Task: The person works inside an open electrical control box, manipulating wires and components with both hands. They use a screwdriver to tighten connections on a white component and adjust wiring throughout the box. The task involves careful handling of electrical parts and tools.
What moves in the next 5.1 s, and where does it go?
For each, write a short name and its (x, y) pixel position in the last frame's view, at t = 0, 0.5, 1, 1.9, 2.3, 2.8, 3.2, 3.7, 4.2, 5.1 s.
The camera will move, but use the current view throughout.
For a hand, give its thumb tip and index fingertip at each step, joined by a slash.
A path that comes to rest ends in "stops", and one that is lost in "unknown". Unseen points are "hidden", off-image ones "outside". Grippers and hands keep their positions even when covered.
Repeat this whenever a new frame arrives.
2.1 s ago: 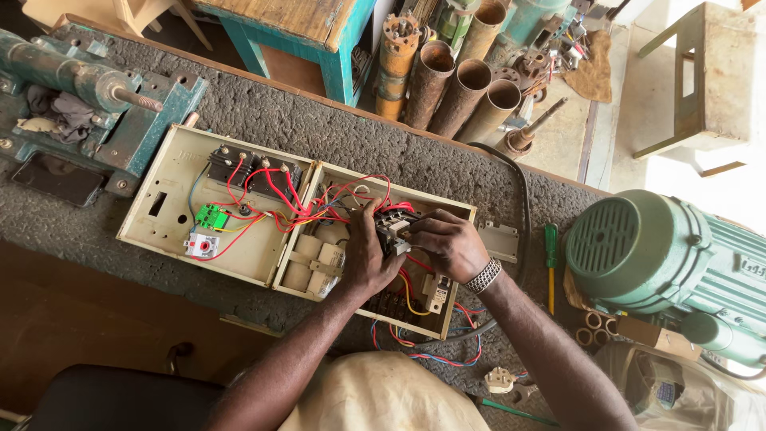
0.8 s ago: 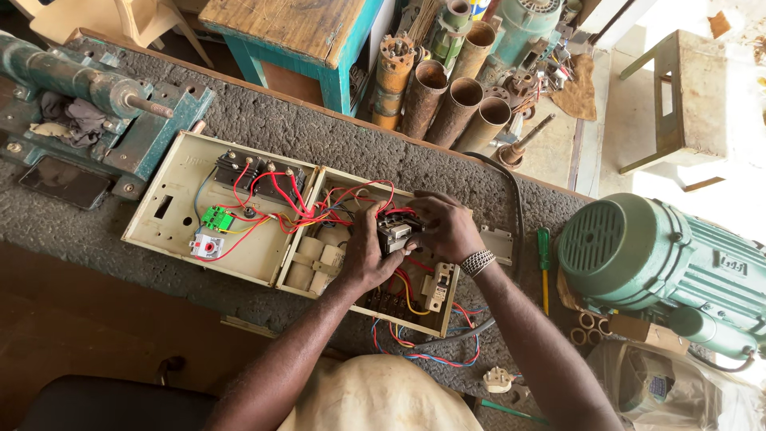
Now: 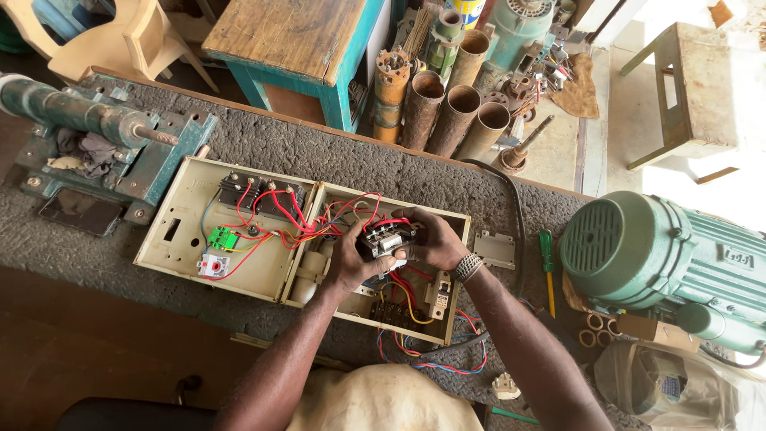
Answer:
left hand: (395, 262)/(382, 224) (392, 262)/(383, 226) (390, 256)/(385, 227) (389, 251)/(378, 228) (388, 255)/(374, 231) (388, 251)/(398, 230) (390, 250)/(397, 230) (387, 248)/(394, 227) (386, 249)/(387, 241) (384, 248)/(389, 239)
right hand: (398, 257)/(395, 217) (400, 252)/(393, 216) (402, 249)/(402, 214) (461, 284)/(468, 268) (391, 290)/(392, 242) (398, 300)/(400, 247) (400, 296)/(404, 247) (398, 295)/(398, 250) (399, 297)/(398, 252) (474, 260)/(503, 255)

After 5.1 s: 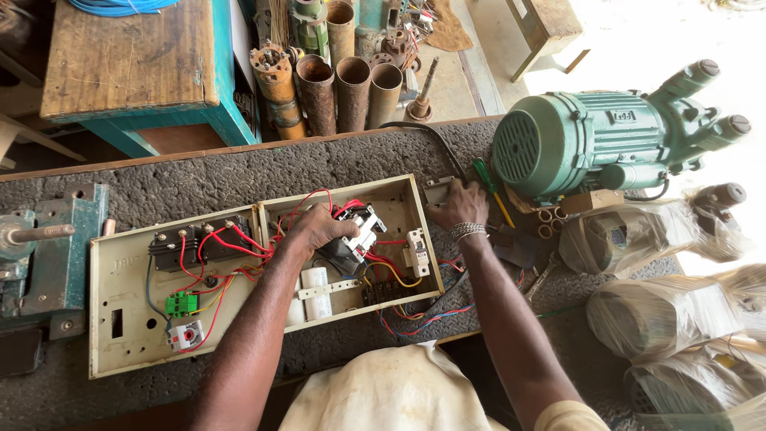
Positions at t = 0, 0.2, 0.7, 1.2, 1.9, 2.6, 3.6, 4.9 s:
grey contactor cover plate: (439, 192) (440, 187) (424, 205) (418, 220) (364, 229) (362, 229) (361, 226) (359, 221)
left hand: (353, 233)/(351, 224) (351, 232)/(349, 222) (351, 232)/(351, 219) (355, 231)/(351, 220) (356, 227)/(352, 217) (352, 227)/(350, 217) (350, 227)/(344, 211) (365, 246)/(340, 221)
right hand: (432, 209)/(453, 194) (436, 201)/(454, 186) (458, 227)/(412, 194) (456, 241)/(404, 203) (358, 262)/(372, 223) stops

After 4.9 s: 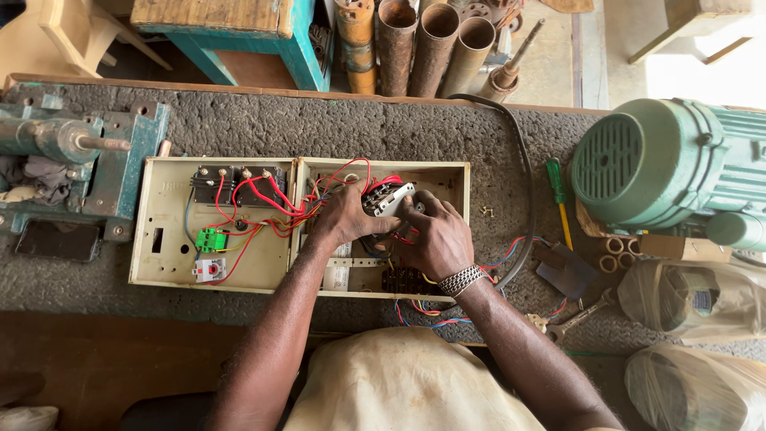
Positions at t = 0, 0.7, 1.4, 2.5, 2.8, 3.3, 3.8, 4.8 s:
grey contactor cover plate: (394, 201) (396, 200) (395, 201) (408, 210) stops
small metal screw: hidden hidden hidden (491, 213) (458, 221) (387, 239) (385, 233) hidden
right hand: (382, 248)/(404, 202) (385, 249)/(406, 201) (383, 249)/(407, 200) (497, 219)/(504, 214) (498, 219)/(503, 214) (392, 247)/(393, 238) (387, 240)/(391, 234) (384, 240)/(390, 236)

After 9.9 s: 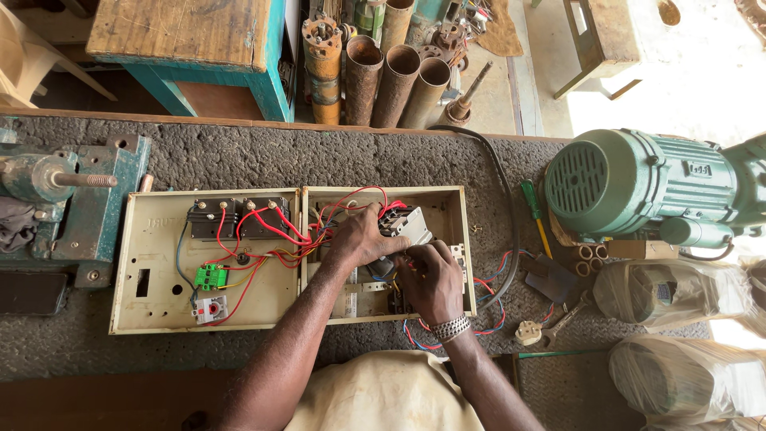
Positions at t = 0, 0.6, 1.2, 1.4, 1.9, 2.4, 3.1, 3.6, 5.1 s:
small metal screw: hidden hidden hidden hidden (475, 227) (457, 221) (426, 210) stops
right hand: (404, 259)/(410, 257) (402, 257)/(409, 257) (405, 259)/(410, 253) (410, 257)/(417, 252) (482, 226)/(480, 218) (464, 212)/(462, 204) (430, 217)/(431, 208) stops

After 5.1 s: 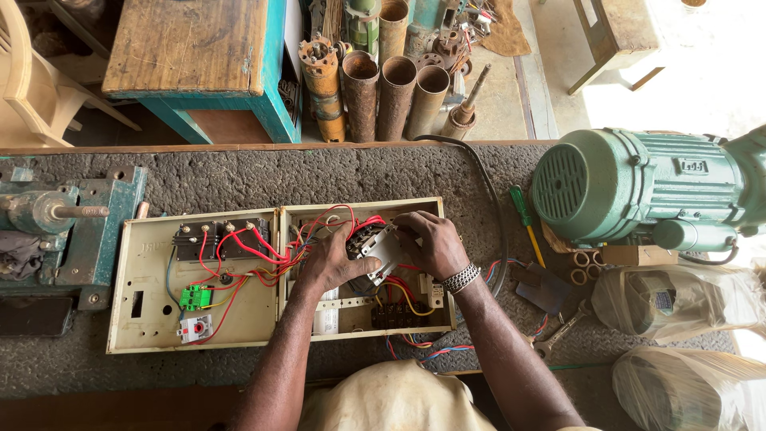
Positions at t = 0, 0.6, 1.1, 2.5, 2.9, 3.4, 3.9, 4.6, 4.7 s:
left hand: (383, 266)/(355, 222) (376, 267)/(358, 225) (380, 265)/(358, 238) stops
right hand: (397, 233)/(396, 224) (411, 227)/(409, 218) (465, 239)/(461, 230) (366, 267)/(364, 258) (368, 267)/(359, 258) (371, 269)/(359, 260) (378, 269)/(354, 259) stops

